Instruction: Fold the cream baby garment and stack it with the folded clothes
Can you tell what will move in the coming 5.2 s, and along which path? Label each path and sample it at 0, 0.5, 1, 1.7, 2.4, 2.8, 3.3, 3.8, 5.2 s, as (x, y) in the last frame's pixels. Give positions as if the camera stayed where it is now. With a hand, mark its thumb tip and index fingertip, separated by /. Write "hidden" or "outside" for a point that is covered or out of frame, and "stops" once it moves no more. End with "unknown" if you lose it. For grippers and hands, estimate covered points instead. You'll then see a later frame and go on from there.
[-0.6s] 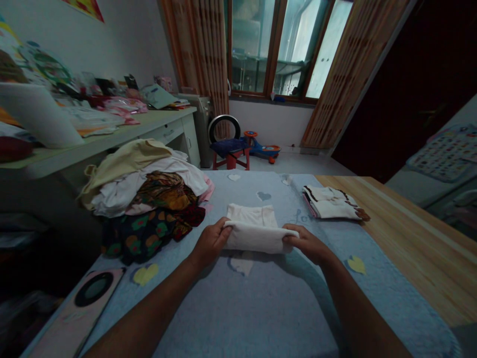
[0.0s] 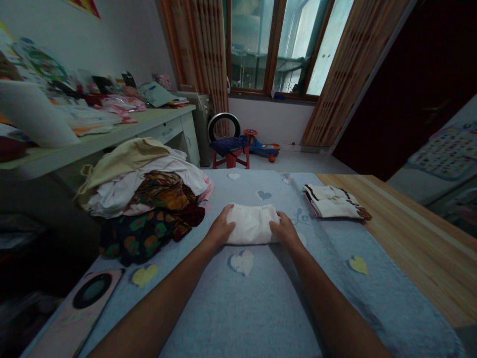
left hand: (234, 223)/(235, 208) (232, 216)/(237, 208) (235, 215)/(238, 207) (250, 222)/(249, 211) (250, 222)/(248, 210) (250, 222)/(246, 208) (249, 221)/(248, 208) stops
right hand: (271, 223)/(271, 213) (274, 218)/(275, 210) (275, 215)/(277, 207) (254, 219)/(256, 207) (258, 216)/(260, 206) stops

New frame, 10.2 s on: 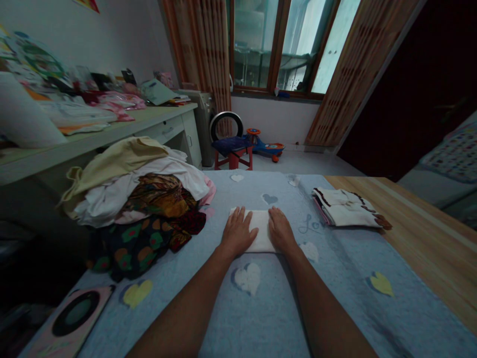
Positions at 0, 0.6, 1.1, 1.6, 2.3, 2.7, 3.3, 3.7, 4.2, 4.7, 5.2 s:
left hand: (256, 229)/(251, 213) (256, 229)/(251, 213) (256, 228)/(245, 211) (249, 221)/(246, 210) (251, 220)/(252, 215) (252, 225)/(250, 213) (253, 228)/(250, 213) unknown
right hand: (272, 220)/(268, 210) (266, 222)/(261, 213) stops

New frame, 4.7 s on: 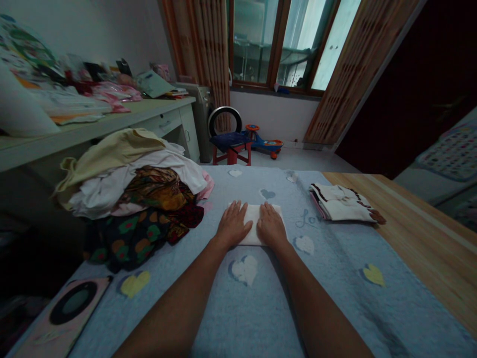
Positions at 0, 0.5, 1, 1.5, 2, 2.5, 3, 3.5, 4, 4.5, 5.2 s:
right hand: (261, 219)/(262, 205) (263, 217)/(265, 205) (264, 217)/(265, 205) (264, 218)/(265, 205) (264, 218)/(268, 206) (261, 218)/(260, 208) (258, 222)/(255, 210) (256, 223)/(255, 210) (257, 222)/(255, 217) (257, 224)/(257, 209) (260, 221)/(257, 216)

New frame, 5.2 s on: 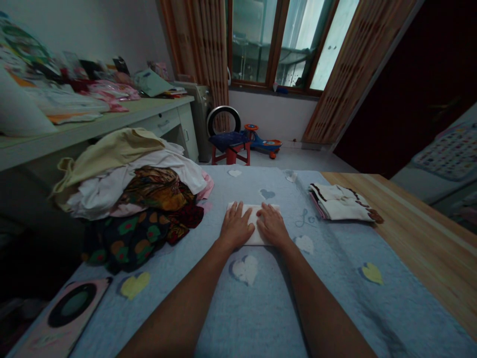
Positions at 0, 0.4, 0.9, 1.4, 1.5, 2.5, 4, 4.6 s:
right hand: (260, 221)/(257, 216) (258, 222)/(257, 210) (265, 216)/(264, 203) (266, 217)/(263, 206) (266, 217)/(264, 206) (267, 212)/(267, 202) (262, 217)/(258, 208) (260, 217)/(255, 211)

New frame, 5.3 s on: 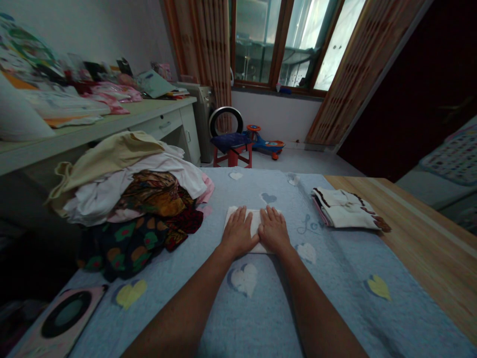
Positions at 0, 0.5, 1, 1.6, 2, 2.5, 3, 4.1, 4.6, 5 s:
left hand: (258, 232)/(251, 214) (258, 232)/(252, 215) (253, 229)/(253, 215) (256, 231)/(254, 215) (251, 229)/(253, 216) (250, 228)/(254, 216) (249, 227)/(254, 216) (258, 234)/(254, 216) stops
right hand: (262, 226)/(261, 210) (262, 227)/(257, 213) (269, 221)/(265, 213) (265, 222)/(260, 219) (259, 226)/(258, 221) (258, 231)/(257, 216) (254, 237)/(255, 216) (263, 225)/(270, 210) (269, 222)/(264, 211) (269, 223)/(265, 210)

